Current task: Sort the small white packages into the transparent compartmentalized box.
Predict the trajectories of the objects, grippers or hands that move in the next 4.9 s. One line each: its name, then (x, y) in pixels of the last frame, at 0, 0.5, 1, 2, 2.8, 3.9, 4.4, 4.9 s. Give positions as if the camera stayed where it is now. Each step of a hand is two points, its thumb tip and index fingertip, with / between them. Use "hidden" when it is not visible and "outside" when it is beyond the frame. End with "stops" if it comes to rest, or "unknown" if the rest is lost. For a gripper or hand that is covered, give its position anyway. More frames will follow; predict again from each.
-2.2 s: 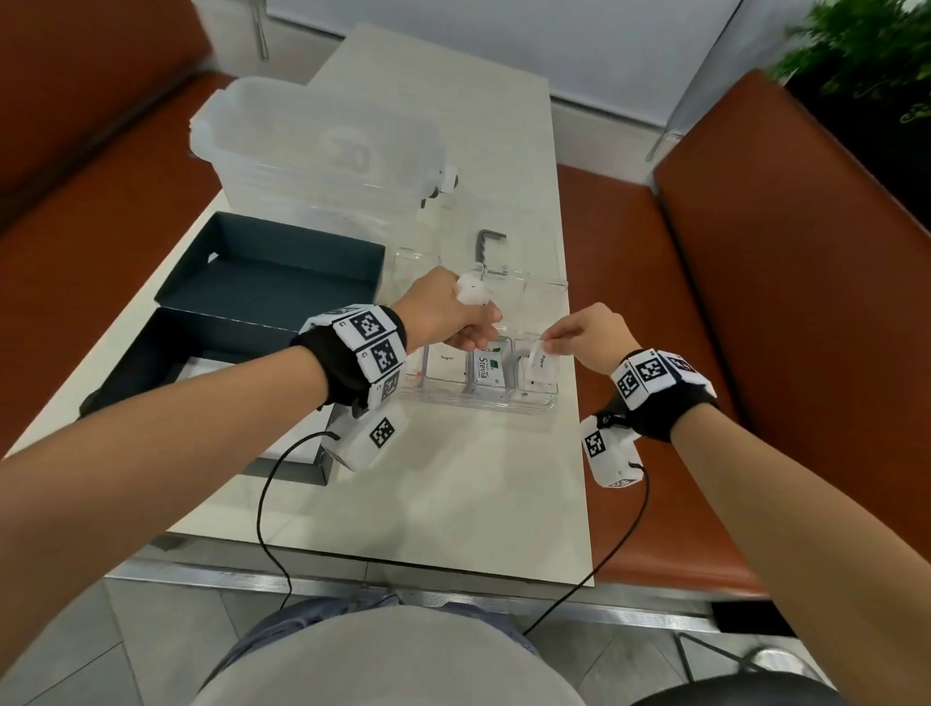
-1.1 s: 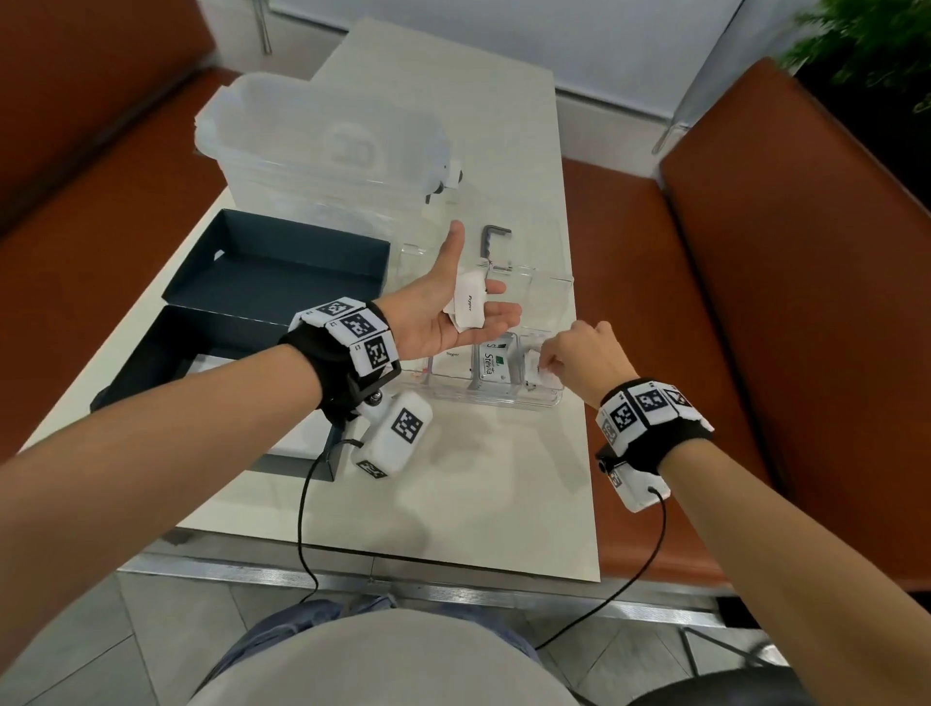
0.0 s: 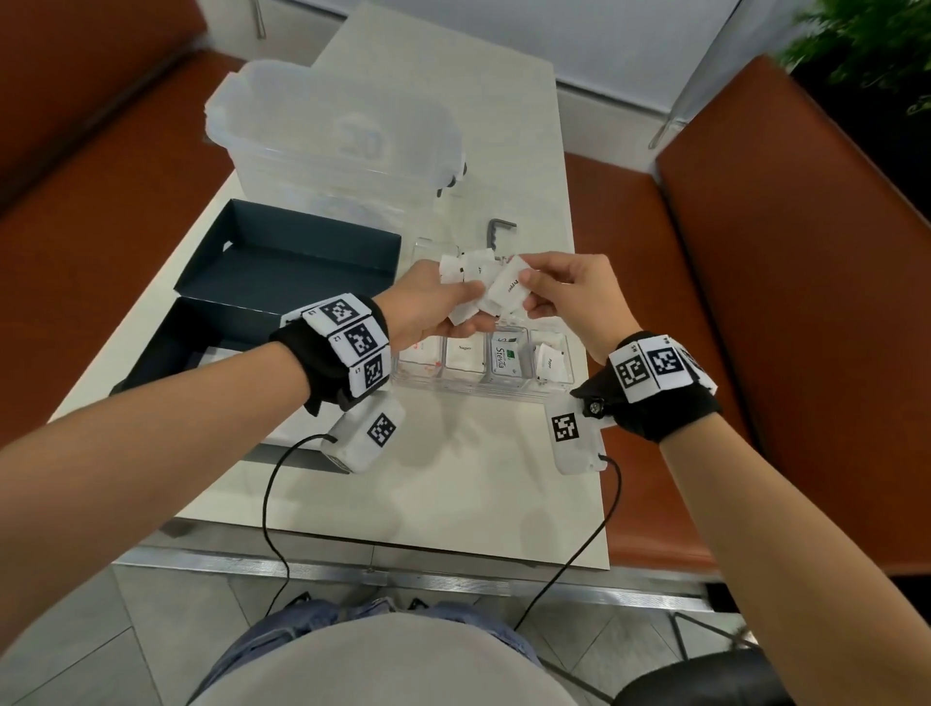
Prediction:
bunch of small white packets: (468, 280) (463, 295) (479, 307) (478, 304) (492, 310) (504, 299) (522, 289) (561, 349)
small white packet: (506, 287) (506, 290) (507, 302) (548, 361) (557, 366) (557, 366) (557, 366) hidden
left hand: (483, 283)/(487, 285) (488, 290)/(492, 314) (493, 316)/(496, 314) (486, 321)/(500, 334) (488, 229)/(530, 319) (517, 254)/(530, 284) (519, 289)/(516, 289) (506, 299)/(507, 302)
right hand: (524, 275)/(516, 263) (516, 280)/(512, 260) (511, 282)/(499, 265) (554, 352)/(547, 342) (485, 294)/(491, 260) (519, 261)/(507, 265) (537, 267)/(532, 274) (571, 331)/(568, 326)

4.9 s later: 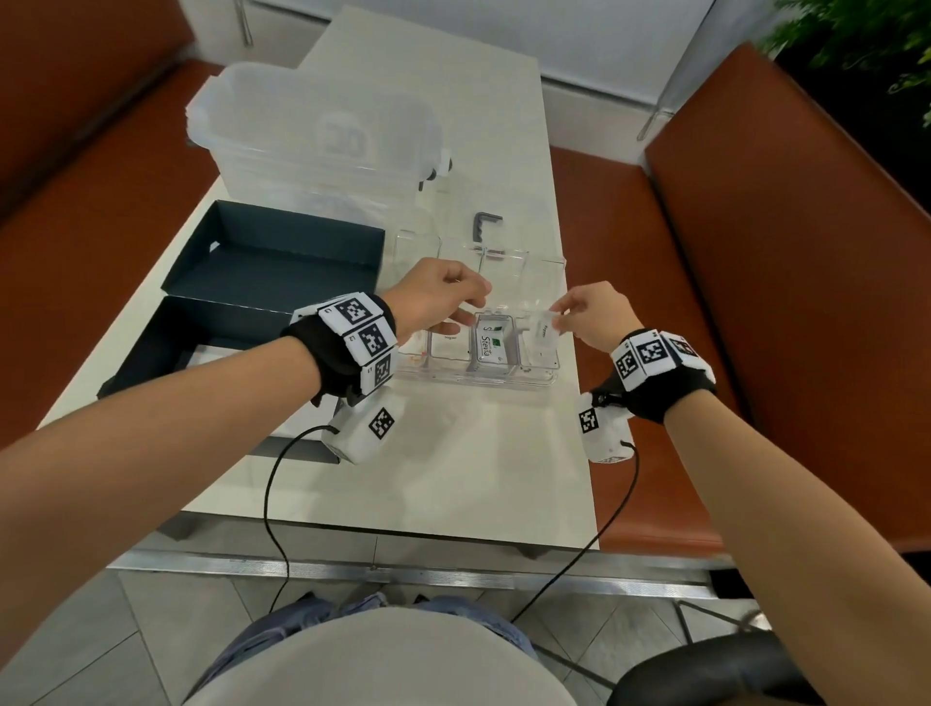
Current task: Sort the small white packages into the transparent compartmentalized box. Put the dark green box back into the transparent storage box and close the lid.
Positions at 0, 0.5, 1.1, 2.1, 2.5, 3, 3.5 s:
dark green box: (247, 311) (247, 311) (247, 311) (238, 309) (227, 337) (234, 375) (245, 87)
left hand: (486, 285)/(488, 289) (481, 290)/(487, 292) (257, 223)/(258, 217) (156, 264)/(162, 236) (85, 206)/(140, 233) (176, 326)/(188, 344) (138, 41)/(178, 72)
right hand: (555, 317)/(551, 313) (554, 338)/(546, 334) (375, 291)/(387, 309) (375, 313)/(367, 284) (379, 280)/(367, 302) (330, 363)/(344, 371) (354, 94)/(378, 104)

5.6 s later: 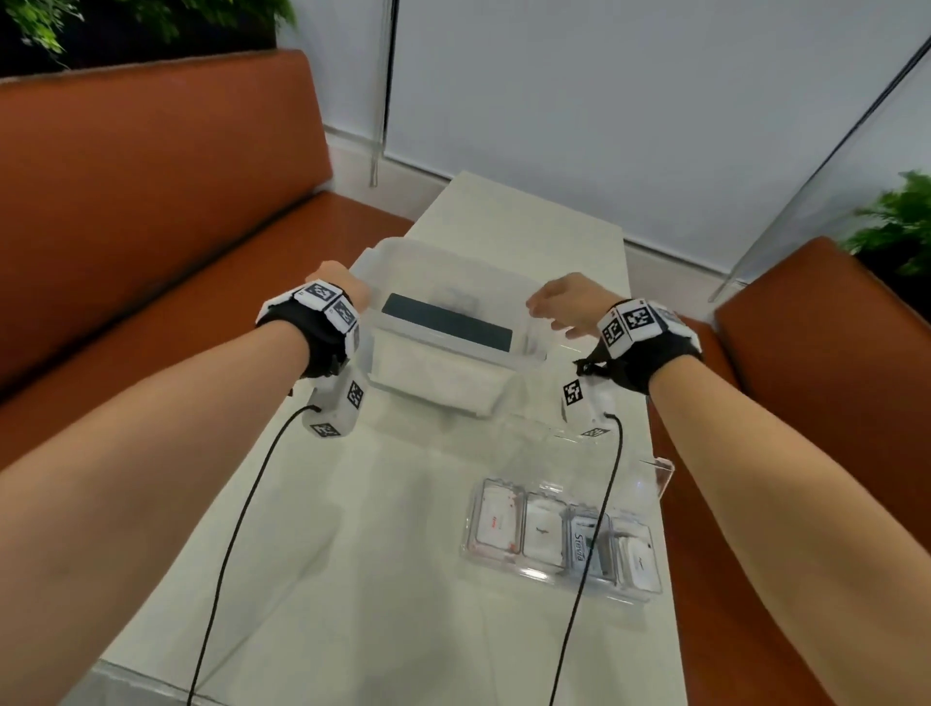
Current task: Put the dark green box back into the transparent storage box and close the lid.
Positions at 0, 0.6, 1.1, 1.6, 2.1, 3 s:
transparent lid with gray handle: (577, 399) (577, 399) (589, 416) (683, 374) (605, 245) (459, 289)
left hand: (358, 292)/(343, 297) (541, 353)/(526, 351) (538, 353)/(523, 363) (557, 348)/(529, 331) (506, 231)/(479, 232) (368, 276)/(352, 292)
right hand: (534, 309)/(529, 308) (662, 425)/(648, 399) (639, 472)/(656, 469) (760, 364)/(762, 347) (749, 200)/(755, 185) (545, 329)/(550, 335)

